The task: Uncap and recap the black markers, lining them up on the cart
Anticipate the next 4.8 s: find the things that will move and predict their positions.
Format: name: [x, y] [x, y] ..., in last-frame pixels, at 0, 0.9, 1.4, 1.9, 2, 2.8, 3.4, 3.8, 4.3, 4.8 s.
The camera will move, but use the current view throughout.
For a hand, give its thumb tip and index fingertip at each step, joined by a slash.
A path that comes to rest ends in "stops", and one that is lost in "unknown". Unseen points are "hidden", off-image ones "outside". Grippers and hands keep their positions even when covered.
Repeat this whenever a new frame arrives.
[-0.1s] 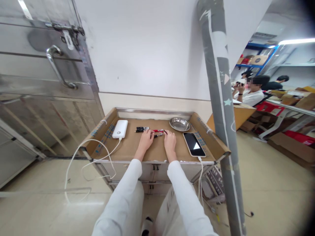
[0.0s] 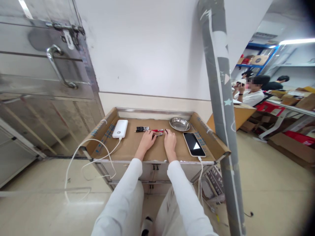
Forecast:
black marker: [158, 135] [158, 137] [158, 137] [158, 137] [158, 137] [157, 138] [148, 133] [146, 132] [143, 132] [143, 132]
left hand: [155, 135]/[156, 134] [156, 134]/[156, 135] [154, 135]/[155, 136] [154, 134]/[155, 135] [154, 134]/[155, 134] [158, 135]/[157, 131] [153, 134]/[152, 132] [153, 133]/[152, 132] [141, 135]/[143, 132] [142, 134]/[144, 132]
right hand: [166, 132]/[165, 131] [166, 131]/[164, 129] [164, 132]/[162, 131] [161, 134]/[158, 132] [160, 134]/[157, 132] [160, 134]/[158, 132] [164, 132]/[163, 132] [160, 135]/[159, 125] [163, 136]/[160, 131] [163, 135]/[161, 134]

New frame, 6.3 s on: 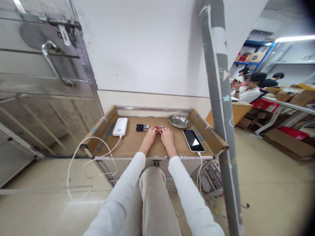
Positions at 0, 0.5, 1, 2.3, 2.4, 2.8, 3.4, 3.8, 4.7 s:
red marker: [158, 128] [160, 128] [157, 131] [141, 132] stops
left hand: [157, 132]/[158, 132] [158, 132]/[160, 126] [157, 132]/[156, 132] [150, 133]/[151, 131] [154, 134]/[156, 134] [155, 135]/[158, 136] [155, 135]/[157, 136] [155, 135]/[158, 136] [146, 133]/[144, 131]

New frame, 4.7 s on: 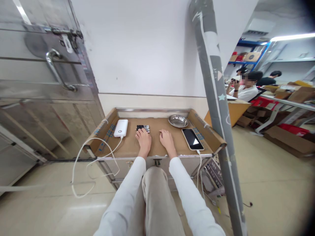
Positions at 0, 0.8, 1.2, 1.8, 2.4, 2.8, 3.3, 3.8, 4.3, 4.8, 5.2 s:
red marker: [143, 132] [150, 133] stops
left hand: [146, 133]/[144, 132] [152, 133]/[150, 132] stops

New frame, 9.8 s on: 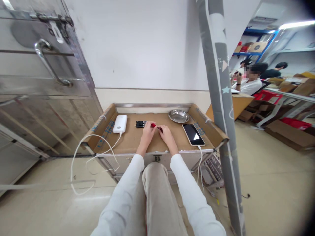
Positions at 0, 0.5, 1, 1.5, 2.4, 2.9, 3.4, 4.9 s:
left hand: [156, 126]/[155, 124] [150, 123]/[150, 120] [149, 126]/[150, 127] [154, 129]/[155, 128] [156, 131]/[157, 131] [155, 131]/[157, 131] [156, 131]/[157, 130] [156, 131]/[157, 127]

